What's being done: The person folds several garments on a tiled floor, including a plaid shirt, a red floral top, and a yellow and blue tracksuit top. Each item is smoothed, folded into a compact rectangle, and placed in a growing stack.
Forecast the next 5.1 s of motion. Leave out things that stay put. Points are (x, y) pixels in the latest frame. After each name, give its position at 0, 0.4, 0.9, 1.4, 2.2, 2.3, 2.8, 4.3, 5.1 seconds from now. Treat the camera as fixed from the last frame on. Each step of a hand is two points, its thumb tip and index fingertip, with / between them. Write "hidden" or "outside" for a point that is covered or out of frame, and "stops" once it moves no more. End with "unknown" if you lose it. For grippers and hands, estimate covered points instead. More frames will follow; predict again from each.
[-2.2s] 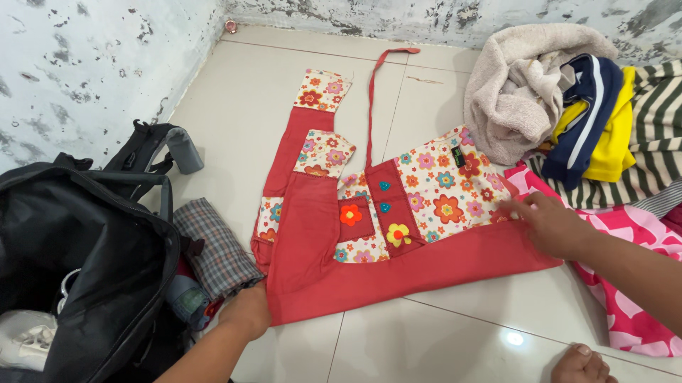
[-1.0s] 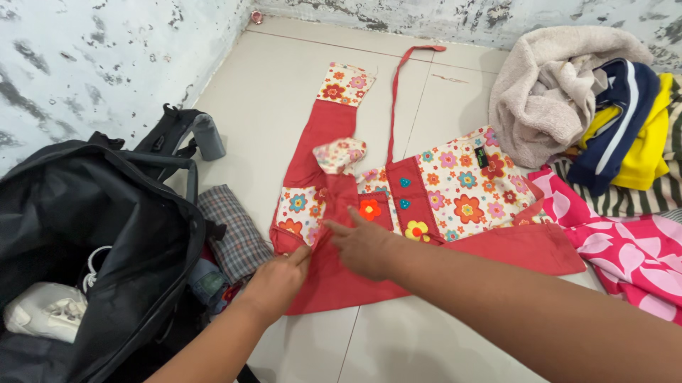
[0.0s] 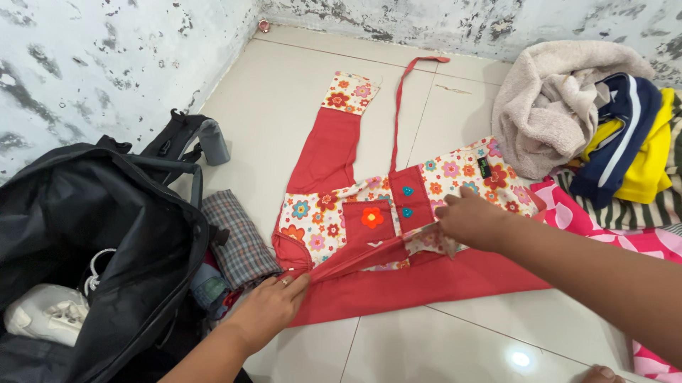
red floral top: (403, 234) (398, 239) (402, 244) (401, 240) (404, 255) (403, 253) (403, 258) (404, 258) (393, 267)
left hand: (285, 305)/(300, 285) (290, 295)/(298, 274) (287, 318)/(296, 299) (288, 332)/(301, 301) (314, 301)/(311, 292) (325, 288)/(323, 274) (330, 290)/(327, 275) (306, 242)/(273, 217) (318, 215)/(314, 214)
right hand: (457, 239)/(434, 234) (482, 226)/(473, 214) (504, 262)/(485, 245) (528, 296)/(508, 264) (535, 273)/(522, 264) (539, 266)/(513, 251) (530, 283)/(527, 270) (518, 243)/(493, 212) (386, 236)/(364, 203)

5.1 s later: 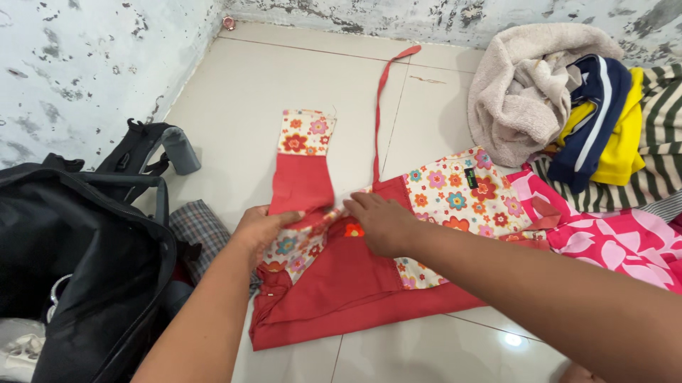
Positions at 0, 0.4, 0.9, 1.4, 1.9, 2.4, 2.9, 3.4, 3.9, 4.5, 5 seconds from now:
red floral top: (378, 264) (379, 265) (389, 257) (390, 259) (388, 266) (395, 265) (400, 266) (400, 264) (395, 267) (398, 280) (399, 271)
left hand: (298, 215)/(295, 214) (284, 235)/(289, 221) (274, 223)/(275, 212) (275, 219)/(275, 208) (278, 223)/(283, 215) (275, 226)/(280, 220) (277, 248)/(282, 240) (266, 273)/(261, 260) (266, 268)/(259, 268) (297, 261)/(296, 253) (284, 275)/(294, 269)
right hand: (370, 232)/(346, 200) (382, 233)/(361, 216) (486, 139)/(480, 128) (496, 229)/(486, 224) (371, 226)/(352, 195) (449, 204)/(444, 193) (550, 214)/(541, 201) (551, 230)/(533, 222) (544, 237)/(521, 225) (365, 264)/(339, 239) (381, 226)/(355, 211)

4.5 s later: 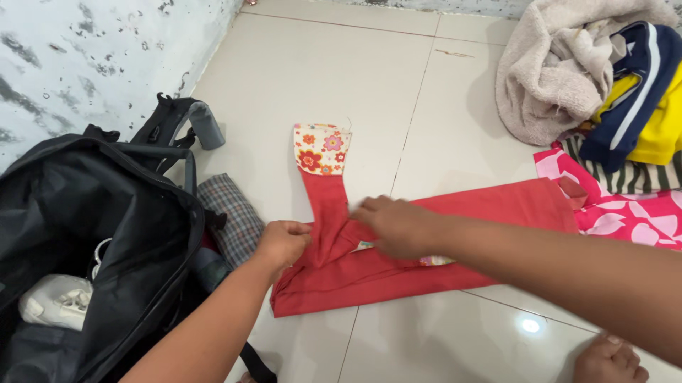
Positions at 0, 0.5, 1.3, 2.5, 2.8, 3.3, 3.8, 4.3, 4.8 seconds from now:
left hand: (311, 240)/(310, 232) (299, 253)/(309, 247) (294, 247)/(298, 244) (284, 245)/(279, 234) (282, 240)/(282, 219) (359, 279)/(359, 252) (367, 277)/(369, 251) (369, 288)/(389, 248) unknown
right hand: (378, 243)/(353, 219) (395, 206)/(369, 192) (449, 199)/(443, 180) (494, 239)/(469, 214) (494, 250)/(474, 233) (489, 247)/(483, 243) (498, 249)/(491, 229) (535, 226)/(515, 202) (601, 207)/(595, 202)

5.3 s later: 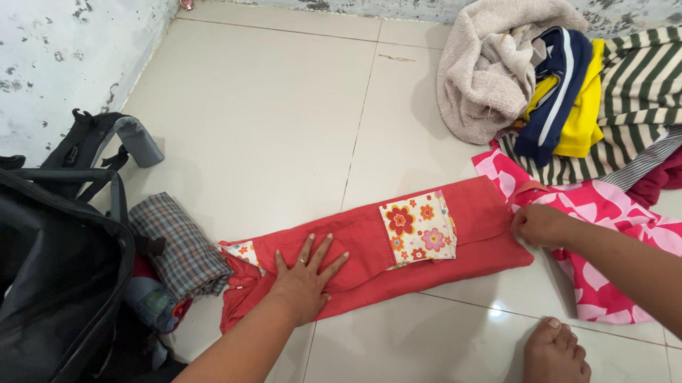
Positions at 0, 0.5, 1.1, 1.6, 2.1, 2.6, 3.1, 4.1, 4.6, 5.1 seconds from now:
red floral top: (373, 255) (371, 254) (372, 256) (372, 256) (373, 255) (358, 259) (360, 257) (372, 235) (360, 241) (361, 243)
right hand: (519, 225)/(521, 218) (505, 198)/(505, 202) (528, 203)/(541, 194) (504, 209)/(513, 216) (484, 228)/(497, 209) (448, 254)/(439, 214) (460, 249)/(443, 211) (471, 214)/(451, 178) (449, 220)/(429, 181) (464, 244)/(419, 183)

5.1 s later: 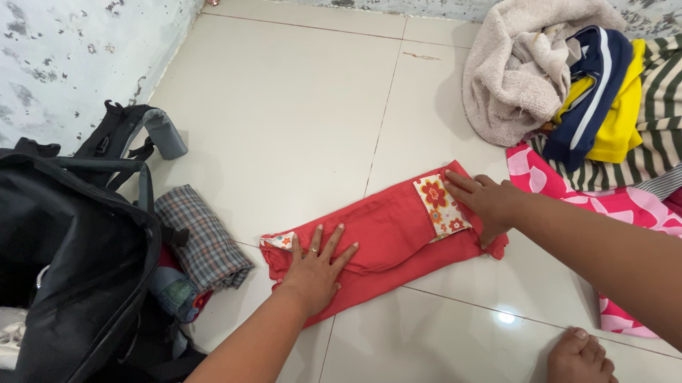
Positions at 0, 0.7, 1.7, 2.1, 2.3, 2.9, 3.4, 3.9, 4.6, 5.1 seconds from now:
right hand: (491, 247)/(445, 182) (499, 249)/(470, 208) (500, 228)/(507, 188) (492, 235)/(486, 188) (476, 238)/(472, 193) (482, 231)/(447, 177) (469, 227)/(448, 180) (475, 221)/(452, 181) (467, 231)/(432, 201) (468, 250)/(422, 191)

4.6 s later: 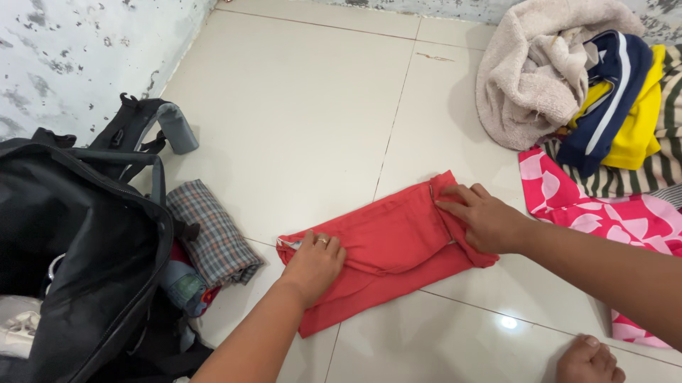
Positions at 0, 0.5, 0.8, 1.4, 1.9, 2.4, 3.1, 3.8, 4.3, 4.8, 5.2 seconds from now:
red floral top: (387, 250) (383, 252) (384, 251) (397, 232) (396, 233) (382, 240) (386, 239) (380, 239) (383, 238) (373, 242) (371, 244)
left hand: (319, 275)/(333, 253) (335, 290)/(350, 247) (338, 299)/(353, 247) (348, 290)/(354, 236) (343, 287)/(352, 234) (338, 285)/(350, 233) (334, 231)/(329, 223) (361, 293)/(376, 249) (351, 282)/(369, 247) stops
right hand: (474, 235)/(439, 204) (475, 254)/(430, 194) (473, 261)/(431, 198) (483, 218)/(440, 173) (473, 210)/(448, 181) (447, 233)/(419, 202) (450, 217)/(423, 197) (440, 224)/(410, 190) (442, 226)/(418, 189) (423, 239)/(403, 187) (415, 237)/(396, 212)

